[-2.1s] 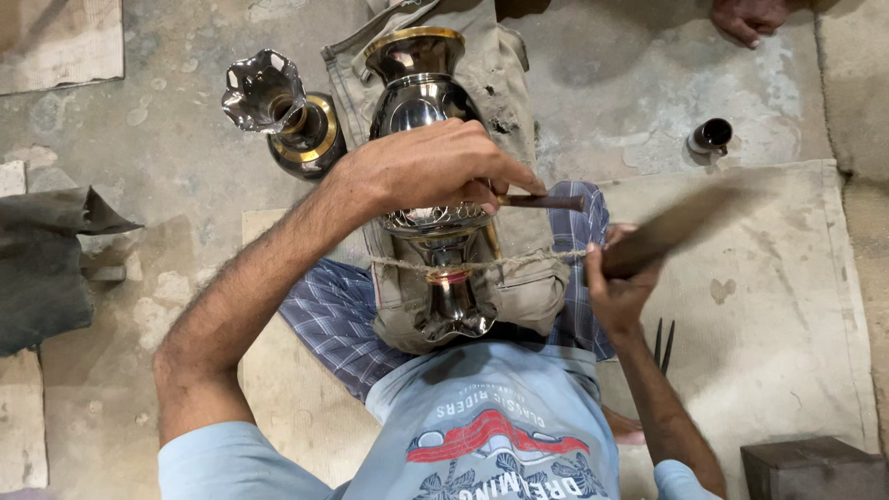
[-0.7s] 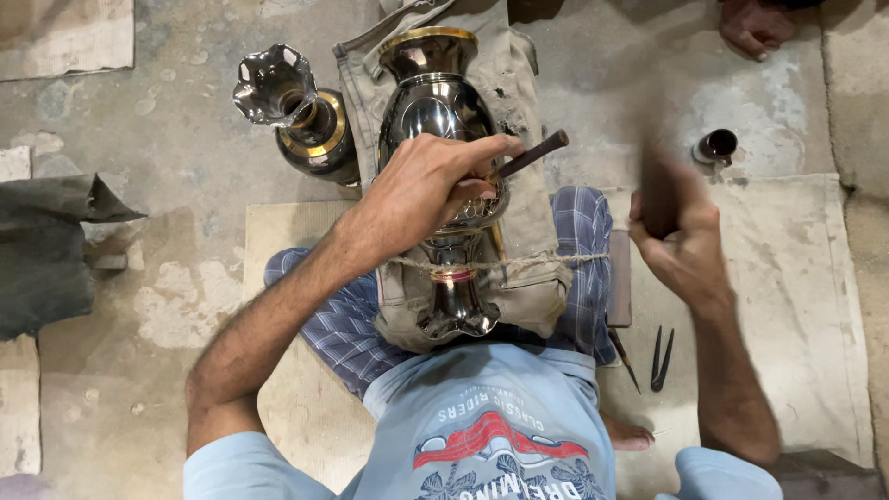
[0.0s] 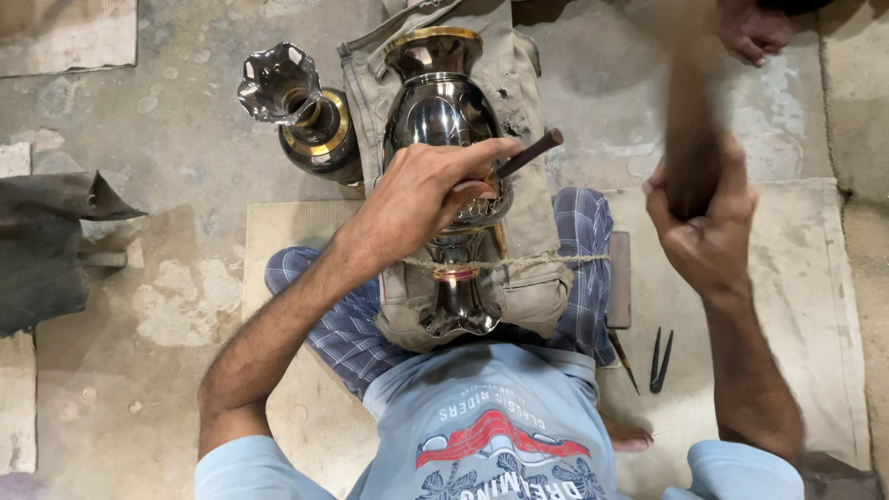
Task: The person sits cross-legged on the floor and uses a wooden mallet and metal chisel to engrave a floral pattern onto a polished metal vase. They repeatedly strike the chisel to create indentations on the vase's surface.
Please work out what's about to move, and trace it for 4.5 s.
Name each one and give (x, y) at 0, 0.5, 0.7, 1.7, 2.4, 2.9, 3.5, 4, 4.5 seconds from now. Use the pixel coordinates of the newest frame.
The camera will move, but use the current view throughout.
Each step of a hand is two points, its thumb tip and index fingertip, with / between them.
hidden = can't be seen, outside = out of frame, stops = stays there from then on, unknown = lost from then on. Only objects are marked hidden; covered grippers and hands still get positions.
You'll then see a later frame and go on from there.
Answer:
wooden mallet stick: (690, 104) (711, 95) (660, 121) (606, 156) (669, 163) (660, 79) (660, 43) (565, 35) (570, 27)
dark metal chisel: (524, 157) (523, 161) (522, 160) (535, 168) (535, 165) (505, 124) (486, 117) (448, 135) (449, 133)
left hand: (490, 192)/(514, 137) (490, 194)/(512, 142) (489, 193)/(511, 141) (495, 195)/(535, 159) (496, 182)/(536, 149) (484, 169)/(498, 115) (476, 166)/(478, 114) (470, 160)/(436, 112) (471, 163)/(444, 115)
right hand: (651, 178)/(681, 134) (656, 184)/(695, 142) (659, 186)/(686, 131) (604, 233)/(635, 185) (629, 215)/(661, 183) (645, 137)/(673, 74) (648, 107)/(635, 32) (652, 85)/(625, 6) (631, 74)/outside

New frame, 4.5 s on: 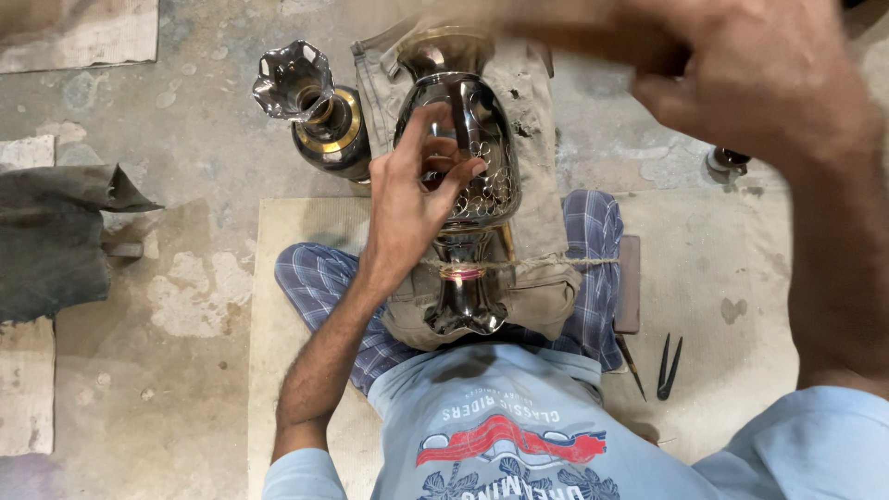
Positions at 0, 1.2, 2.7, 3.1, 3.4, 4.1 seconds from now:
wooden mallet stick: (583, 28) (615, 115) (629, 208) (640, 221) (633, 148) (607, 120)
dark metal chisel: (460, 132) (521, 131) (552, 185) (551, 169) (544, 140) (480, 114)
left hand: (481, 162)/(455, 114) (495, 176)/(512, 124) (511, 194)/(554, 168) (509, 183)/(548, 156) (511, 173)/(539, 129) (490, 160)/(476, 104)
right hand: (645, 76)/outside (656, 175)/(659, 111) (620, 241)/(657, 209) (625, 232)/(656, 193) (640, 204)/(668, 150) (654, 166)/(642, 104)

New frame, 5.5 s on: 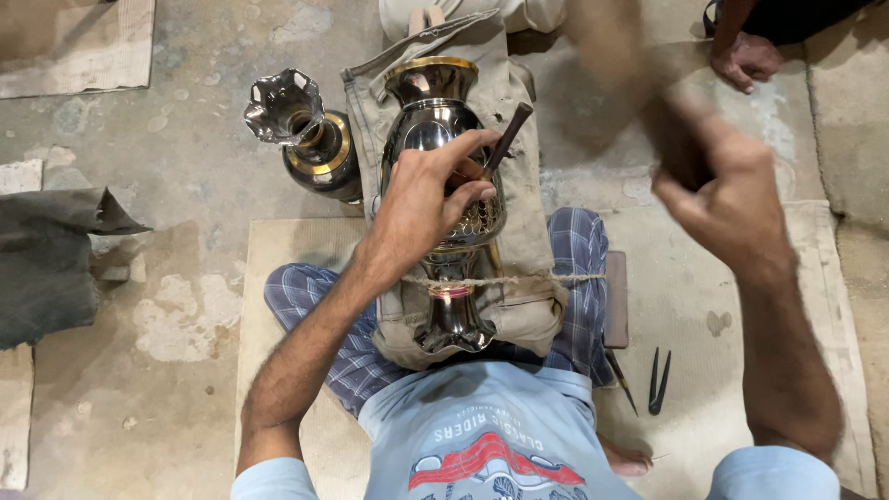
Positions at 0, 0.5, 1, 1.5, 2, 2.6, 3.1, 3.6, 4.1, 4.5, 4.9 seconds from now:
wooden mallet stick: (642, 90) (666, 114) (608, 152) (613, 183) (609, 178) (577, 152) (542, 187) (550, 180) (529, 192) (579, 187) (669, 149)
dark metal chisel: (504, 142) (513, 147) (526, 161) (532, 175) (451, 174) (444, 206) (436, 231) (433, 223) (436, 236) (450, 222) (503, 203)
left hand: (491, 188)/(496, 134) (492, 192)/(505, 140) (492, 198)/(515, 150) (498, 206)/(529, 160) (461, 206)/(450, 157) (455, 227)/(439, 189) (453, 230)/(431, 214) (452, 227)/(424, 208) (459, 230)/(448, 212) (470, 224)/(465, 197) (482, 230)/(500, 189)
right hand: (665, 175)/(654, 107) (645, 179)/(670, 103) (645, 213)/(656, 148) (638, 244)/(650, 182) (627, 237)/(640, 176) (648, 182)/(640, 126) (664, 187)/(604, 140) (669, 179)/(624, 134) (653, 179)/(595, 132) (670, 186)/(637, 151) (674, 200)/(674, 162)

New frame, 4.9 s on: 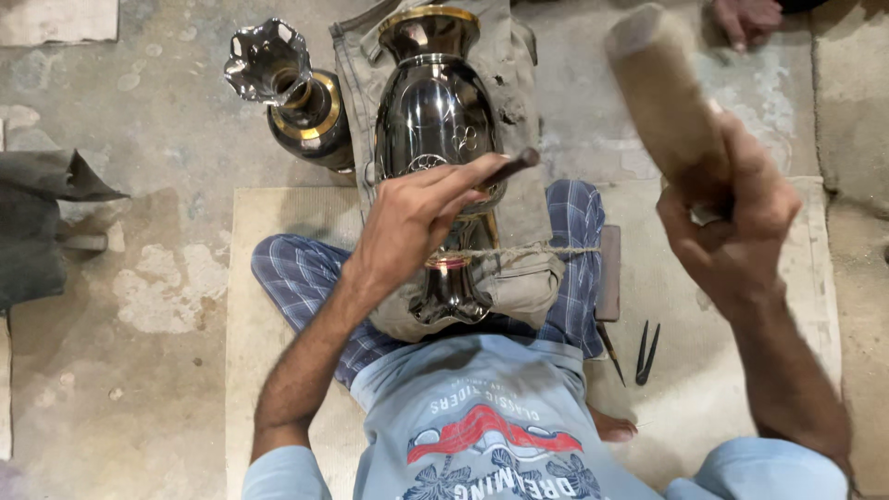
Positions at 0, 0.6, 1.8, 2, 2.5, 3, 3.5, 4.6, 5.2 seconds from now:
wooden mallet stick: (674, 118) (620, 236) (577, 176) (566, 170) (564, 177) (578, 177) (561, 180) (601, 204) (591, 211)
dark metal chisel: (500, 172) (531, 207) (375, 267) (374, 272) (392, 303) (420, 302) hidden (330, 221) (346, 208)
large engraved metal vase: (439, 162) (439, 162) (439, 162) (439, 162) (439, 162) (443, 176) stops
twine rope: (490, 251) (490, 251) (466, 251) (463, 249) (462, 252) (462, 252) (462, 252) (452, 257) (451, 257)
left hand: (478, 201)/(498, 158) (484, 201)/(543, 190) (399, 258)/(403, 250) (405, 267)/(408, 254) (428, 318)/(428, 289) (419, 302)/(428, 292) (408, 326)/(411, 314) (337, 208)/(326, 190) (361, 216)/(338, 181)
right hand: (675, 172)/(679, 131) (623, 243)/(634, 238) (532, 237)/(543, 227) (527, 234)/(528, 205) (524, 242)/(529, 217) (535, 249)/(540, 221) (532, 240)/(533, 216) (519, 242)/(531, 233) (516, 246)/(528, 239)

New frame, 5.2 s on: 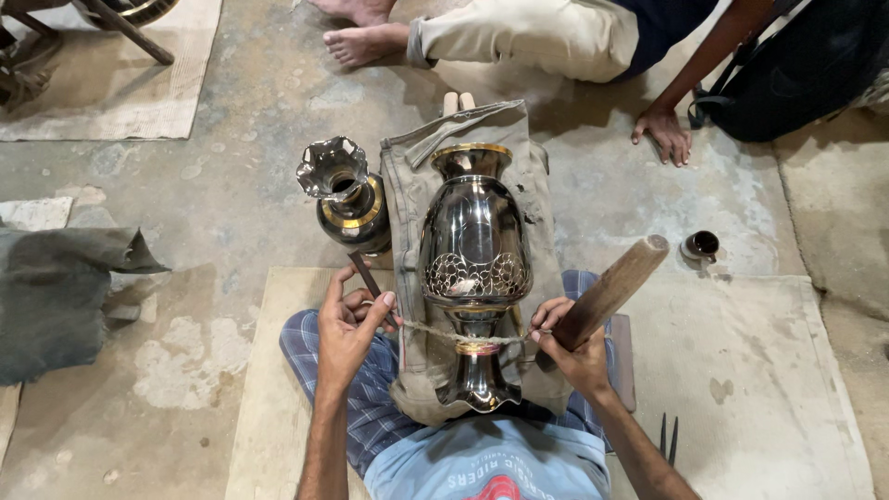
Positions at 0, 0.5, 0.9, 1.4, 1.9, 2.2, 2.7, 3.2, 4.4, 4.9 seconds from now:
wooden mallet stick: (603, 300) (616, 294) (512, 415) (510, 319) (498, 331) (529, 341) (501, 116) (503, 95) (523, 358) (466, 452)
dark metal chisel: (374, 289) (375, 295) (407, 327) (431, 327) (425, 361) (421, 418) (459, 400) (413, 392) (486, 116) (378, 231)
large engraved metal vase: (475, 269) (475, 269) (475, 269) (470, 256) (475, 250) (472, 247) (473, 247) (468, 248) (471, 251) (475, 252)
twine rope: (472, 339) (473, 336) (499, 332) hidden hidden hidden (588, 367) stops
left hand: (388, 296)/(368, 264) (386, 300)/(389, 288) (432, 326)/(433, 309) (455, 341)/(446, 319) (472, 386)/(457, 353) (455, 420)/(450, 404) (491, 392)/(483, 364) (452, 368)/(444, 361) (521, 121)/(508, 101) (421, 216)/(418, 217)
right hand: (533, 331)/(545, 325) (535, 326)/(550, 318) (551, 411)/(531, 388) (536, 295)/(513, 274) (547, 350)/(505, 322) (563, 391)/(531, 369) (521, 181)/(510, 130) (492, 154)/(490, 101) (519, 432)/(508, 402) (537, 451)/(502, 425)

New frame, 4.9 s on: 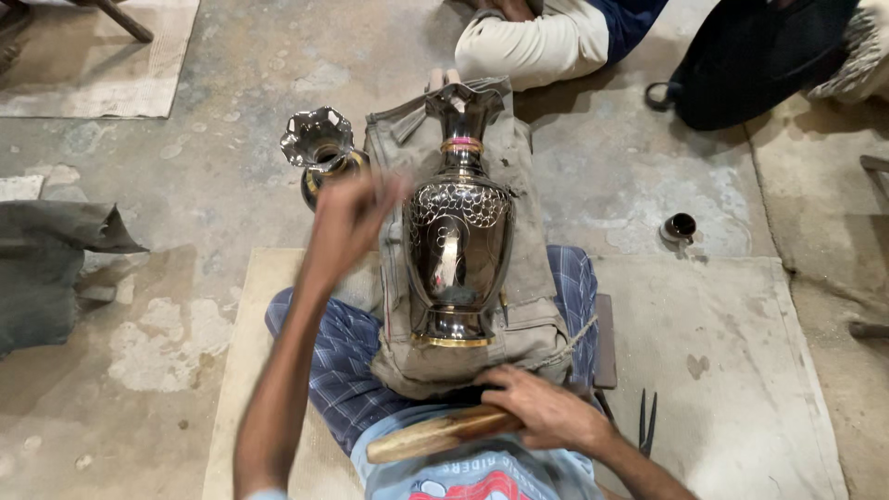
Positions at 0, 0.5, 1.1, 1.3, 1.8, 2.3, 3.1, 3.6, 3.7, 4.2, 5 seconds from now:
wooden mallet stick: (451, 432) (465, 442) (589, 271) (603, 267) (614, 315) (621, 245) (589, 238) (609, 185) (642, 147) (628, 109) (560, 82)
dark metal chisel: (364, 206) (409, 361) (359, 302) (344, 307) (354, 243) (469, 151) (527, 186) (524, 189) (521, 184) (481, 164) (446, 169)
twine rope: (569, 344) (544, 368) (472, 306) (474, 309) (477, 320) (486, 321) stops
left hand: (407, 191)/(404, 193) (408, 387)/(429, 366) (400, 276)/(399, 265) (390, 281)/(381, 263) (361, 228)/(361, 213) (473, 193)/(463, 131) (494, 217)/(526, 175) (490, 216)/(524, 176) (490, 214)/(520, 175) (476, 204)/(479, 155) (466, 205)/(443, 162)
right hand: (522, 430)/(487, 405) (524, 434)/(490, 411) (568, 317)/(551, 289) (576, 303)/(564, 272) (552, 321)/(568, 313) (595, 302)/(613, 269) (617, 273)/(616, 220) (658, 221)/(669, 168) (653, 213)/(662, 156) (635, 145)/(633, 72) (577, 126)/(562, 58)

